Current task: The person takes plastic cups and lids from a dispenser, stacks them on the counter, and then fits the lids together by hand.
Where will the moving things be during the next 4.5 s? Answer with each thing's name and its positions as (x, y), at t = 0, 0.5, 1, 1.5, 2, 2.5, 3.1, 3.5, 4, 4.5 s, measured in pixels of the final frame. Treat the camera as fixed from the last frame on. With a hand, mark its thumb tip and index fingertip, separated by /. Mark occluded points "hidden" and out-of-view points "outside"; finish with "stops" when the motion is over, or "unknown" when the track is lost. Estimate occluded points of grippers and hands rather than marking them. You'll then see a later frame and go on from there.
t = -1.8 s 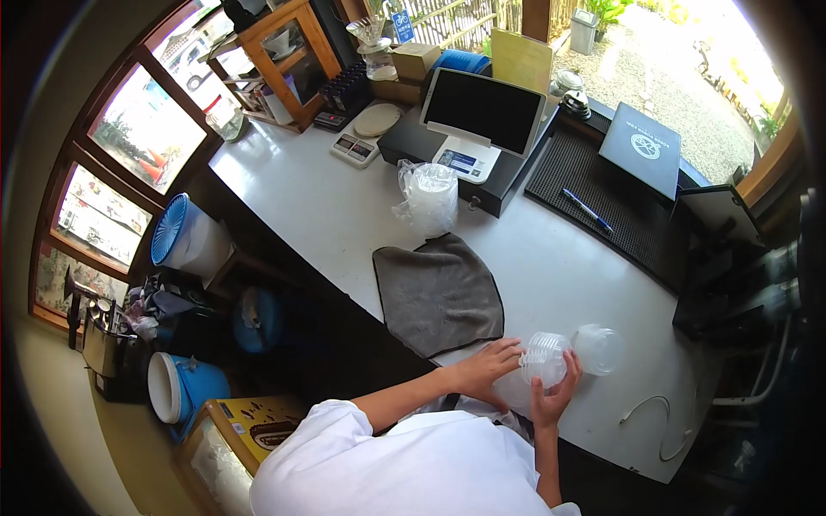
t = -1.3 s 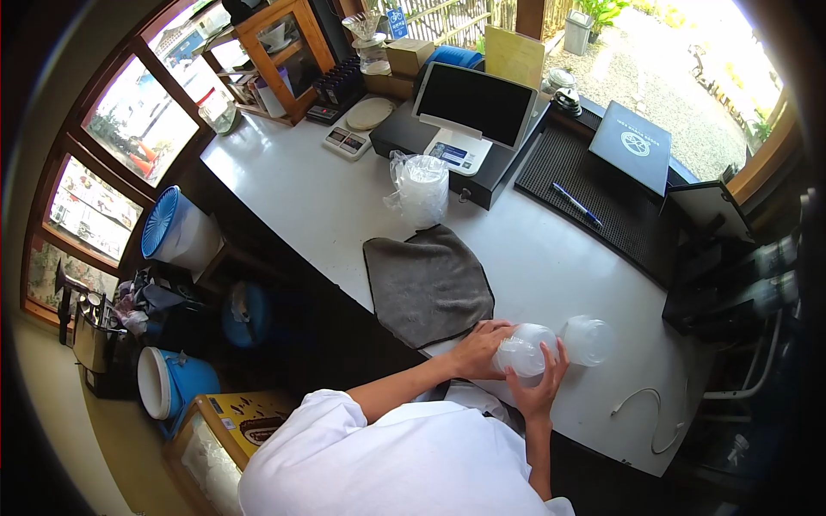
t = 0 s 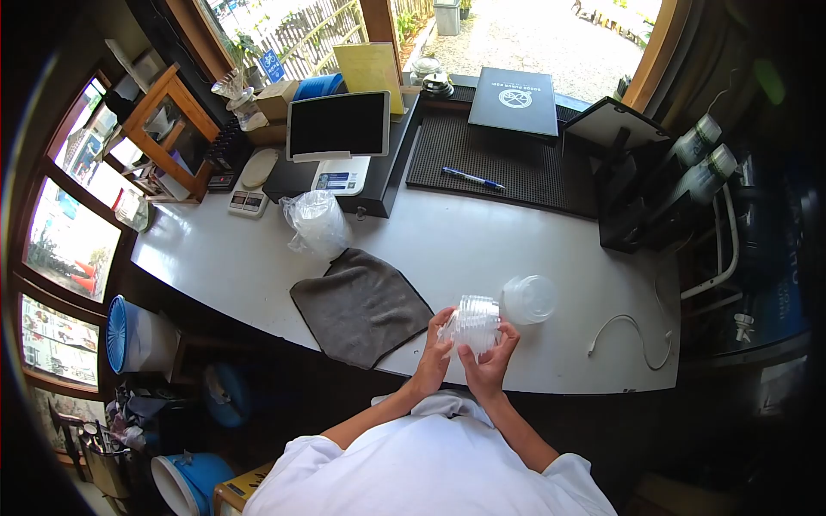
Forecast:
stack of clear plastic lids: (474, 324) (444, 328) (416, 328) (394, 333) (421, 344) (453, 336) (455, 329) (450, 337) (445, 336) (453, 335)
clear plastic lid: hidden hidden hidden hidden hidden hidden (504, 330) (540, 298) stops
left hand: (451, 340)/(450, 307) (426, 349)/(434, 310) (386, 337)/(405, 302) (356, 323)/(389, 303) (398, 336)/(414, 311) (455, 353)/(443, 304) (454, 344)/(448, 300) (444, 348)/(443, 308) (448, 348)/(439, 307) (454, 349)/(446, 309)
right hand: (458, 347)/(497, 324) (437, 349)/(478, 318) (414, 351)/(447, 316) (391, 364)/(427, 323) (409, 375)/(448, 317) (458, 375)/(479, 311) (491, 357)/(508, 305) (519, 313)/(546, 277) (501, 332)/(537, 288) (490, 359)/(519, 298)

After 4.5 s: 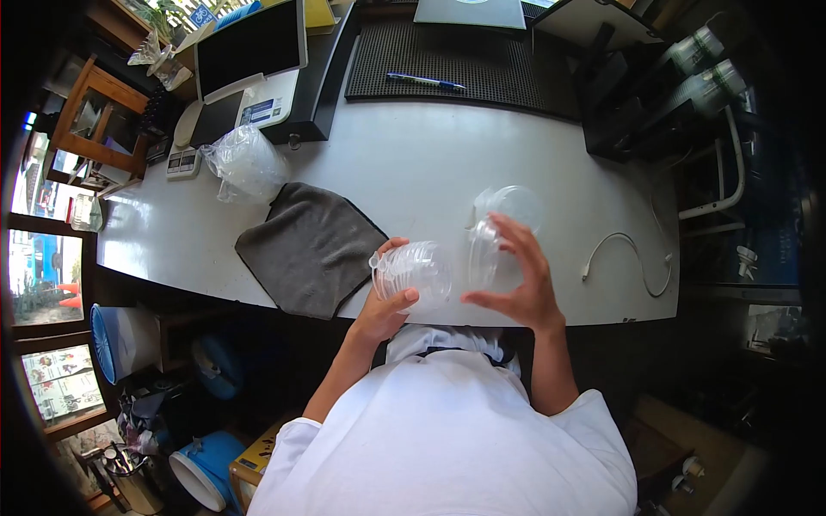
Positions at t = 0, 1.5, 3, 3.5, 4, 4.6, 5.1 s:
left hand: (415, 293)/(403, 239) (416, 281)/(418, 233) (415, 281)/(414, 235) (429, 284)/(422, 232) (414, 281)/(418, 236) (390, 267)/(416, 239) (415, 280)/(427, 241)
right hand: (463, 300)/(492, 219) (465, 304)/(487, 217) (482, 245)/(503, 189) (442, 325)/(458, 238) (496, 251)/(525, 183) (474, 260)/(503, 194) (426, 325)/(436, 254)

